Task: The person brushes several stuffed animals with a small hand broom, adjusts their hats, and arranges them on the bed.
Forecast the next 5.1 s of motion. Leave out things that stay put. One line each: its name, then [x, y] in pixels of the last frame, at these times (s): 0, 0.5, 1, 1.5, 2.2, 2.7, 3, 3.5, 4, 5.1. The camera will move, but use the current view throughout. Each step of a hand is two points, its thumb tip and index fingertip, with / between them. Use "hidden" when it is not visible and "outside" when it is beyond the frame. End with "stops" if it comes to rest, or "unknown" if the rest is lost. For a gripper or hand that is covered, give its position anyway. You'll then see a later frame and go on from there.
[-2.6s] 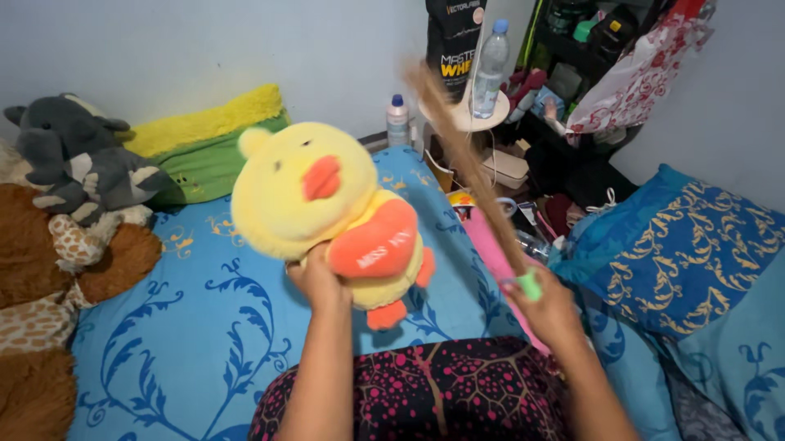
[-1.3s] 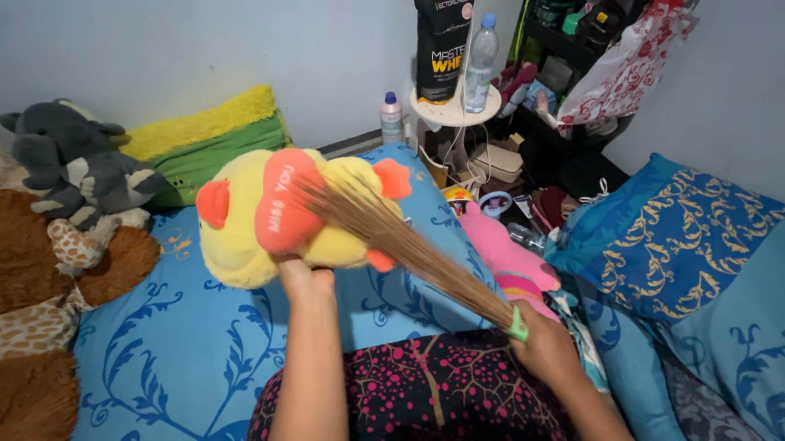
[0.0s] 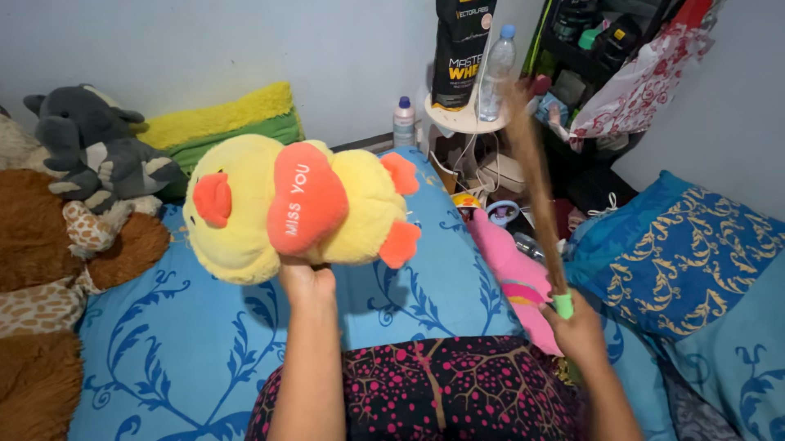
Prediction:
yellow plush duck with heart: [294, 208] [382, 239] [406, 222] [399, 201] [324, 154] [292, 170] [336, 167] [313, 181] [337, 173] [381, 200]
stick hand broom with green handle: [541, 220] [488, 181] [629, 210] [490, 179] [465, 256] [490, 264] [470, 252] [535, 253] [512, 244] [514, 161]
left hand: [284, 227]/[290, 217] [356, 262]/[382, 247] [329, 256]/[372, 240] [379, 263]/[375, 242] [330, 231]/[297, 209] [308, 250]/[285, 225] [323, 249]/[335, 224] [315, 261]/[293, 233] [324, 252]/[315, 225] [351, 269]/[363, 246]
right hand: [538, 309]/[552, 292] [485, 265]/[456, 264] [502, 278]/[510, 248] [484, 293]/[503, 263] [525, 313]/[527, 291] [534, 322]/[540, 307] [519, 321]/[516, 299] [581, 306]/[584, 287] [568, 299]/[570, 282] [505, 258]/[520, 249]

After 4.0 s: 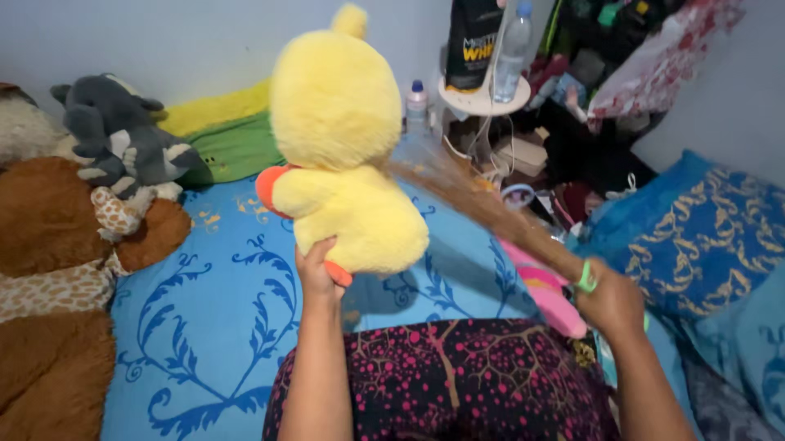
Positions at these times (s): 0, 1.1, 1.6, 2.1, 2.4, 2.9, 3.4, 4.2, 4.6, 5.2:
yellow plush duck with heart: [343, 162] [388, 189] [355, 178] [324, 187] [318, 185] [322, 192] [337, 182] [306, 217] [303, 271] [291, 273]
stick hand broom with green handle: [519, 232] [520, 148] [467, 204] [433, 205] [466, 224] [429, 201] [478, 175] [429, 234] [435, 252] [417, 274]
left hand: [331, 240]/[322, 214] [358, 257]/[370, 235] [338, 247]/[359, 223] [327, 244]/[344, 220] [323, 242]/[344, 221] [324, 248]/[347, 222] [329, 257]/[333, 236] [303, 259]/[276, 238] [330, 302]/[290, 282] [216, 368]/[188, 371]
right hand: [575, 286]/[578, 268] [512, 245]/[527, 235] [483, 271]/[491, 256] [472, 282]/[479, 267] [471, 281]/[477, 267] [468, 279]/[474, 265] [486, 273]/[499, 261] [492, 280]/[495, 265] [467, 292]/[482, 273] [295, 315]/[307, 256]

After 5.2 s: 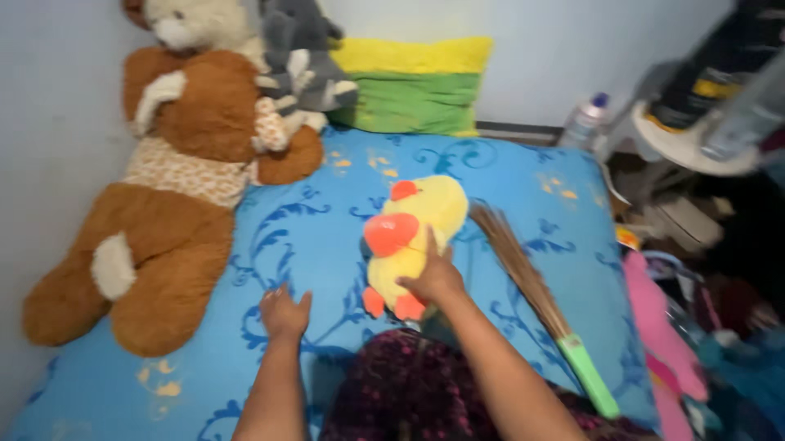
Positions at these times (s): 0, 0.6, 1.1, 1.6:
yellow plush duck with heart: [412, 243] [324, 187] [142, 61] [112, 55]
left hand: [309, 294]/[285, 284] [288, 325]/[260, 304] [290, 313]/[270, 299] [291, 316]/[275, 301]
right hand: [401, 284]/[433, 232] [338, 225]/[346, 182] [169, 111]/[181, 78] [146, 105]/[124, 65]

